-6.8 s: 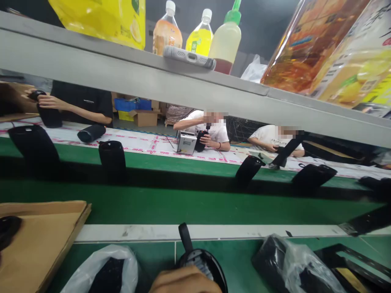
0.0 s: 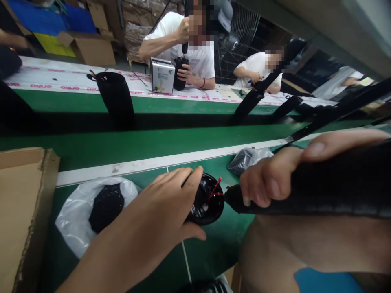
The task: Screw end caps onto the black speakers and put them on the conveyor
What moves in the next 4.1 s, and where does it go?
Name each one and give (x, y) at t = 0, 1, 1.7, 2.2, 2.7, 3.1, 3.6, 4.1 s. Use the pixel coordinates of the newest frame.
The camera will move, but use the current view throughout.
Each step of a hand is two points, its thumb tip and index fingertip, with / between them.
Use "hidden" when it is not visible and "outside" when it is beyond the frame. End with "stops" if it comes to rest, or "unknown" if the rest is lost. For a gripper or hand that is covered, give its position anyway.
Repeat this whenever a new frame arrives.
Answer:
black cylindrical speaker: (202, 199) (211, 198) (205, 123) (193, 101) (193, 101) (199, 105) stops
black cylindrical speaker: (115, 98) (115, 98) (115, 98) (115, 98) (115, 98) (136, 104) (150, 144) (170, 202)
black electric screwdriver: hidden (292, 190) (224, 142) (225, 140) (221, 140) (219, 141) (220, 142) (215, 142)
left hand: (197, 233)/(208, 177) (203, 225)/(207, 172) (214, 121)/(202, 89) (194, 85)/(190, 78) (192, 89)/(188, 80) (148, 90)/(144, 85) unknown

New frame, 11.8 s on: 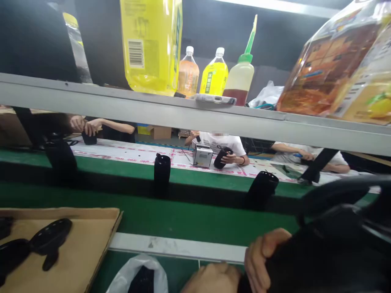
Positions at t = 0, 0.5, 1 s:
black electric screwdriver: (315, 256) (281, 239) (268, 232)
left hand: outside/(263, 292) outside outside

